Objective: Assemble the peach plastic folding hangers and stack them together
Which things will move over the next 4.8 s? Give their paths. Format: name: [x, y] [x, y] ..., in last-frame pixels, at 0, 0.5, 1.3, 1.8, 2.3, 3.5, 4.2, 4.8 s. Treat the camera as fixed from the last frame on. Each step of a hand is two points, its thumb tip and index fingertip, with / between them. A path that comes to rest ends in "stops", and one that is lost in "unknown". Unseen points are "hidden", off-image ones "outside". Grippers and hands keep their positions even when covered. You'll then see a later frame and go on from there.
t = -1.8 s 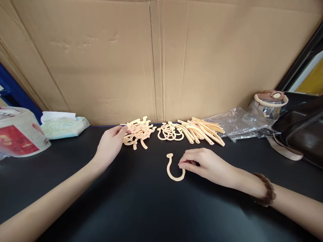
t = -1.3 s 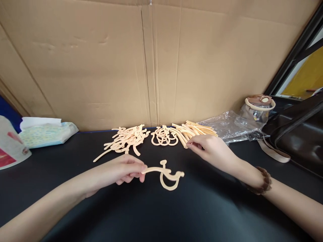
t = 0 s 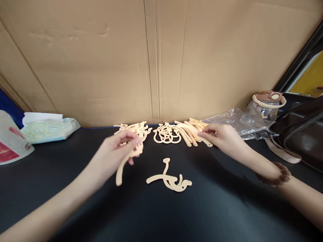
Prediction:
peach notched hanger end piece: [127, 158] [155, 183] stops
peach curved hanger arm: [204, 138] [185, 161] [190, 174] stops
peach curved hanger arm: hidden hidden hidden [202, 137] [187, 164] [184, 143] [188, 161] [190, 161]
left hand: [144, 139]/[139, 144] [153, 153]/[152, 157] [165, 178]/[168, 176] [160, 169]/[162, 149] [164, 179]/[170, 163] [157, 165]/[164, 149] [170, 183]/[159, 188] [160, 172]/[171, 166]
right hand: [199, 134]/[203, 140] [188, 155]/[195, 163] [213, 130]/[215, 138] [200, 136]/[201, 139] [186, 150]/[183, 155] [195, 143]/[195, 147] [187, 160]/[180, 161] [184, 157]/[190, 163]

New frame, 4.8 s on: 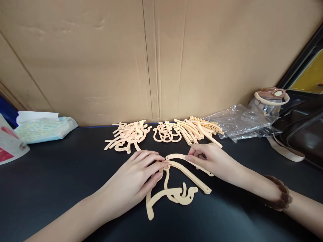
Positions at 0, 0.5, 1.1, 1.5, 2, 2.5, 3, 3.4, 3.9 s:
peach plastic hanger hook: [167, 188] [167, 188] [180, 177] [175, 168] [167, 169] [194, 151] [189, 146] [188, 147] [188, 144]
peach notched hanger end piece: [149, 198] [149, 198] [149, 198] [149, 198] [149, 198] [149, 198] [149, 198] [152, 201] [154, 210]
peach curved hanger arm: [190, 160] [186, 165] stops
left hand: [160, 173]/[171, 166] [156, 179]/[173, 182] [164, 184]/[172, 189] [159, 163]/[162, 169] [170, 176]/[168, 174] [160, 182]/[177, 184] [155, 167]/[157, 168] [153, 165]/[150, 175] [151, 166]/[166, 160]
right hand: [185, 157]/[191, 163] [182, 168]/[185, 163] [184, 163]/[188, 167] [184, 164]/[184, 168] [180, 191]/[173, 176] [187, 164]/[189, 179] [190, 150]/[187, 154] [189, 153]/[181, 140] [191, 151]/[188, 126]

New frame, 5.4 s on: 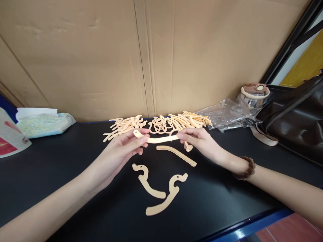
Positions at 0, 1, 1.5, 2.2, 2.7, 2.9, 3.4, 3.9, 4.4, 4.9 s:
peach plastic hanger hook: [181, 136] [173, 149] [170, 148] [173, 151] [170, 151] [168, 151] [177, 150] [169, 157] [165, 152] [168, 156]
peach curved hanger arm: [157, 139] [129, 160] [128, 165] [128, 168] [130, 167] [131, 164] [126, 158] [132, 161] stops
left hand: [148, 133]/[150, 134] [169, 172]/[159, 172] [167, 172]/[158, 176] [167, 173]/[161, 175] [164, 177]/[159, 180] [164, 177]/[160, 182] [170, 174]/[145, 183] [172, 177]/[153, 185] [170, 174]/[154, 186] [173, 176]/[152, 185]
right hand: [176, 135]/[179, 143] [170, 166]/[167, 145] [168, 166]/[164, 147] [167, 167]/[167, 155] [167, 172]/[174, 166] [163, 178]/[173, 174] [167, 167]/[167, 157] [165, 174]/[165, 165] [162, 178]/[166, 170] [161, 170]/[160, 163]

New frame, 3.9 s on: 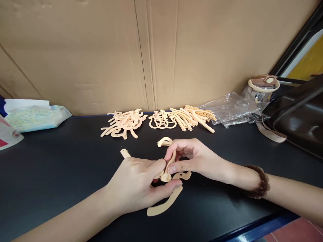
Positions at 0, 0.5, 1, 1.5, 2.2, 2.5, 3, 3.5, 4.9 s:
peach plastic hanger hook: [172, 153] [167, 148] [170, 152] [167, 147] [164, 138] [148, 116] [148, 118] [157, 122] [170, 134]
peach curved hanger arm: [166, 144] [166, 144] [166, 144] [166, 144] [166, 144] [179, 149] [176, 140] [174, 147] [175, 153]
peach curved hanger arm: [130, 158] [130, 157] [129, 156] [132, 156] [110, 150] [93, 161] [132, 156] [133, 164] [144, 169]
left hand: [175, 175]/[154, 183] [172, 172]/[155, 185] [176, 174]/[153, 184] [171, 174]/[159, 184] [154, 149]/[150, 154] [146, 133]/[146, 144] [148, 134]/[153, 133] [155, 139]/[165, 139] [165, 156]/[169, 163]
right hand: [167, 173]/[168, 162] [164, 177]/[168, 168] [163, 168]/[162, 160] [161, 175]/[165, 172] [173, 142]/[168, 135] [173, 153]/[175, 143] [183, 137]/[177, 143] [171, 153]/[171, 151] [175, 159]/[174, 152]

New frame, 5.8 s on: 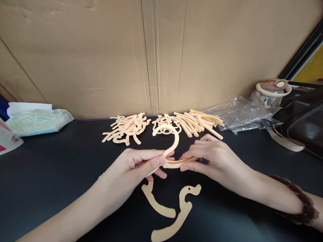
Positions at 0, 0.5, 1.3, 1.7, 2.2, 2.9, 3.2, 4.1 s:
peach plastic hanger hook: [174, 134] [178, 105] [214, 99] [259, 101] [245, 103] [223, 110] [220, 112] [208, 119]
peach notched hanger end piece: [151, 198] [151, 198] [151, 198] [151, 198] [140, 198] [147, 149] [151, 155] [151, 165]
peach curved hanger arm: [185, 161] [189, 138] [242, 154] [253, 161] [253, 160] [247, 159] [246, 160] [245, 163]
peach curved hanger arm: [147, 172] [158, 143] [179, 150] [178, 154] [182, 140] [180, 150] [178, 154] [176, 161]
left hand: [168, 155]/[175, 151] [154, 152]/[164, 132] [148, 163]/[171, 153] [172, 182]/[163, 145] [152, 169]/[132, 176] [151, 149]/[151, 159] [151, 153]/[159, 153] [163, 172]/[147, 175]
right hand: [181, 166]/[181, 165] [186, 138]/[192, 148] [189, 170]/[173, 157] [193, 152]/[177, 143] [190, 142]/[181, 133] [183, 154]/[176, 144] [182, 157]/[175, 148] [182, 165]/[174, 155]

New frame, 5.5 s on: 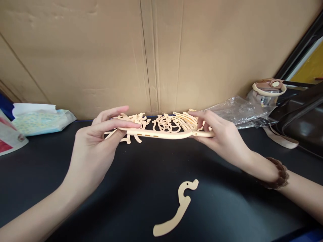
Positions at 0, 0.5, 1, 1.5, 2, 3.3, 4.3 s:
peach plastic hanger hook: [194, 121] [192, 111] [181, 118] [176, 130] hidden [127, 148] [125, 142]
peach notched hanger end piece: [182, 206] [182, 206] [182, 206] [182, 206] [182, 206] [182, 208] [190, 153]
peach notched hanger end piece: [121, 125] [131, 124] [125, 136] [120, 148] [115, 159] [80, 179] [67, 181]
peach curved hanger arm: [206, 134] [203, 135] [208, 141] [197, 152] [206, 153] [161, 150] [156, 159]
peach curved hanger arm: [163, 135] [163, 143] [163, 160] [162, 156] [161, 183] hidden [100, 172]
left hand: [125, 130]/[138, 129] [132, 144]/[124, 97] [158, 164]/[174, 134] [138, 154]/[165, 154] [152, 165]/[177, 154] [141, 160]/[151, 161] [158, 162]/[165, 164]
right hand: [192, 133]/[187, 116] [189, 134]/[185, 127] [188, 139]/[189, 113] [179, 158]/[184, 150] [174, 182]/[179, 173] [183, 214]/[177, 186] [191, 148]/[189, 157]

